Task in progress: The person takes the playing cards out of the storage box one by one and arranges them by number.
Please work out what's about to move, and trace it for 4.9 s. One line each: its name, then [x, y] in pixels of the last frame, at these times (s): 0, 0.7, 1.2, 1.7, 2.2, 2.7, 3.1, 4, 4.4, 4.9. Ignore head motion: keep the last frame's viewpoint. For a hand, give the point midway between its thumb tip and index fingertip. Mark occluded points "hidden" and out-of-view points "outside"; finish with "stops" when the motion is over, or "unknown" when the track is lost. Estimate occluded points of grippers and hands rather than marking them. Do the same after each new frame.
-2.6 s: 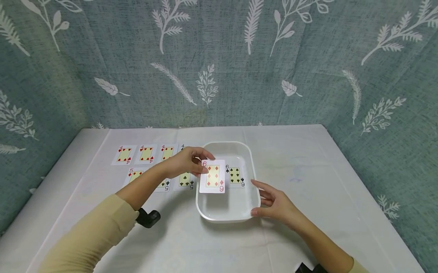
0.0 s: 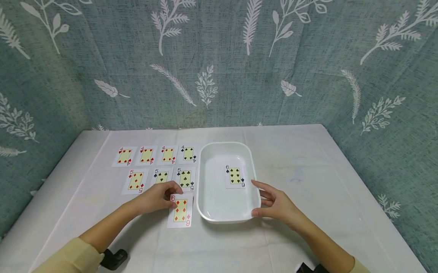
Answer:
left hand: [175, 199] [174, 202] [175, 202] [178, 185] [186, 169] [199, 157] [212, 147] [232, 155] [232, 164] [226, 171]

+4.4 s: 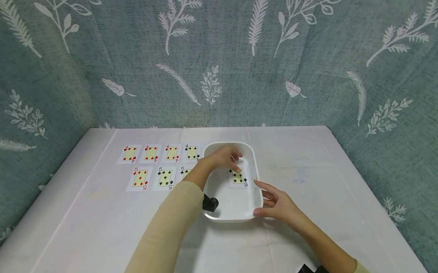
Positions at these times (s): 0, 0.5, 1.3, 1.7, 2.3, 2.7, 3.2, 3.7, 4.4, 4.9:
six of spades card: [237, 176] [237, 176] [238, 175] [238, 174] [236, 173] [236, 168] [235, 163] [231, 161] [213, 169] [201, 189]
left hand: [235, 164] [229, 171] [228, 171] [230, 168] [229, 164] [229, 159] [228, 152] [224, 151] [207, 158] [197, 175]

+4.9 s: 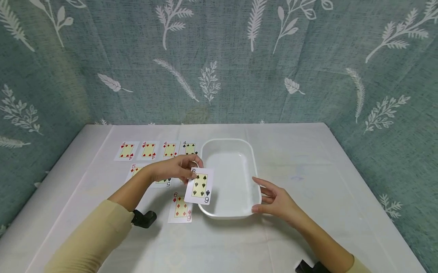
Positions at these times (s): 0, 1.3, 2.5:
six of spades card: [199, 186] [153, 208] hidden
left hand: [195, 172] [147, 196] unknown

